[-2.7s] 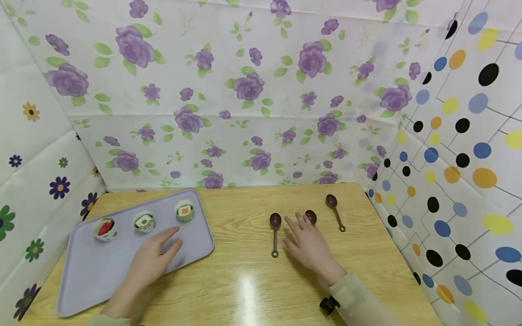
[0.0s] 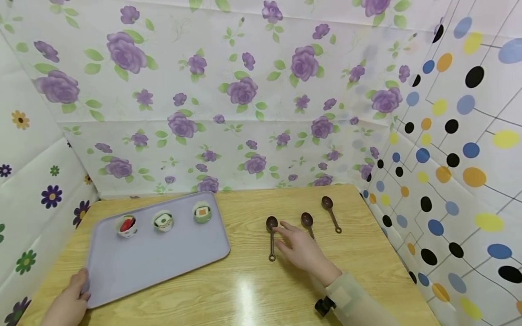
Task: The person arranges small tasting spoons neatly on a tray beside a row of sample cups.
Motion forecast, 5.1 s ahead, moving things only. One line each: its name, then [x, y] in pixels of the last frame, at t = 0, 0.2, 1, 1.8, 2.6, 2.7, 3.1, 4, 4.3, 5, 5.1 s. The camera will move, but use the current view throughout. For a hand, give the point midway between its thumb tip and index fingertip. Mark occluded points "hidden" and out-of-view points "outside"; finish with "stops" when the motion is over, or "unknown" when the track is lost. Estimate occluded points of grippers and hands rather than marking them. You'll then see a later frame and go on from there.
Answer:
lavender plastic tray: hidden [162, 243] [187, 234] stops
small brown spoon: [272, 236] [272, 236] [272, 236] [272, 236] [273, 234] [272, 234] [272, 234] [251, 226] [225, 232] [177, 233] [176, 231]
right hand: [271, 233] [272, 233] [275, 232] [272, 237] [268, 239] [268, 239] [268, 241] [247, 233] [222, 239] [175, 241] [173, 238]

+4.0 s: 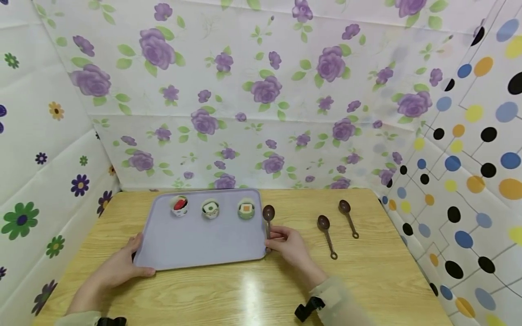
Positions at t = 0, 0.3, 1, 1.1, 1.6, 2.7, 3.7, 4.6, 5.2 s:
small brown spoon: [268, 225] [242, 230] [195, 228] [194, 226] [194, 217] stops
right hand: [263, 233] [239, 237] [192, 235] [191, 233] [190, 224] [188, 225] [201, 226] [249, 218] [287, 214]

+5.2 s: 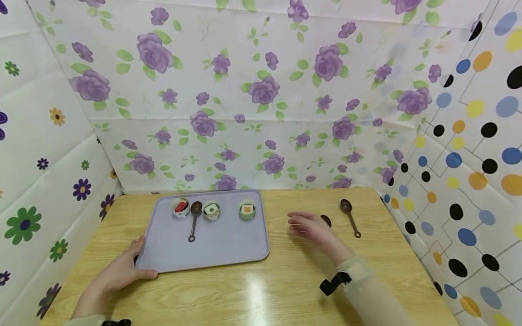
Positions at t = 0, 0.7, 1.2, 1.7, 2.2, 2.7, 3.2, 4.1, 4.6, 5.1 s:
small brown spoon: [327, 222] [327, 222] [327, 222] [327, 222] [331, 236] [329, 234] [328, 234] [332, 235] stops
right hand: [287, 214] [332, 224] [332, 232] [327, 234] stops

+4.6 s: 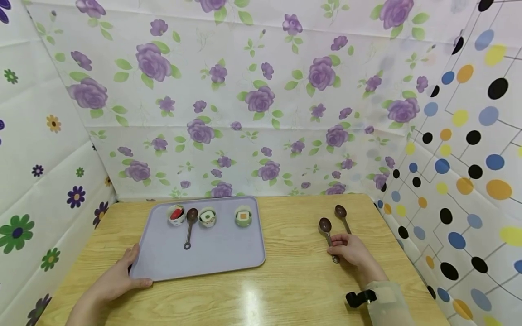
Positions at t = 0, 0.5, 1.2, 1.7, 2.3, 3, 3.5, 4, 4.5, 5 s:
small brown spoon: [329, 238] [329, 236] [331, 234] [319, 235] [296, 234] [259, 235] [235, 235] [224, 225] stops
right hand: [324, 243] [324, 241] [326, 239] [314, 238] [292, 239] [256, 241] [233, 240] [222, 230] [221, 226] [219, 227]

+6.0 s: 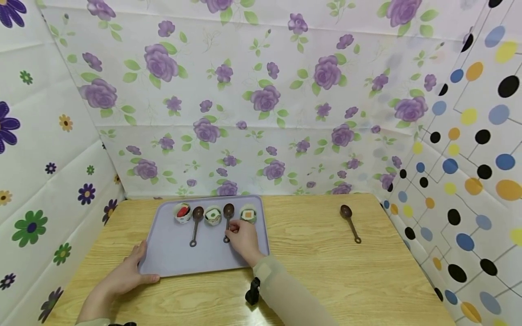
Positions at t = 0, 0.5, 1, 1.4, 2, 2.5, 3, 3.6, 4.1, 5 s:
right hand: [226, 226] [227, 229] [250, 223] [291, 216] [344, 217] [356, 224] [350, 223] [345, 225] stops

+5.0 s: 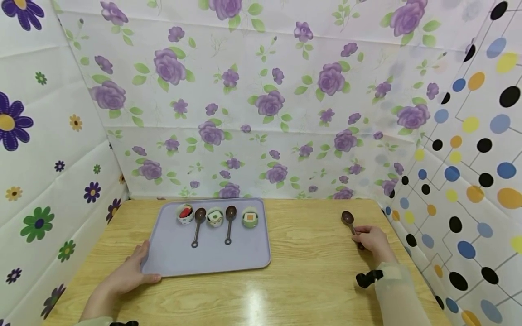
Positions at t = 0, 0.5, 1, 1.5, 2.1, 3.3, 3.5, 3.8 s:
small brown spoon: [352, 229] [354, 227] [347, 223] [328, 223] [288, 221] [262, 219] stops
right hand: [348, 231] [349, 230] [340, 225] [321, 224] [284, 224] [258, 221] stops

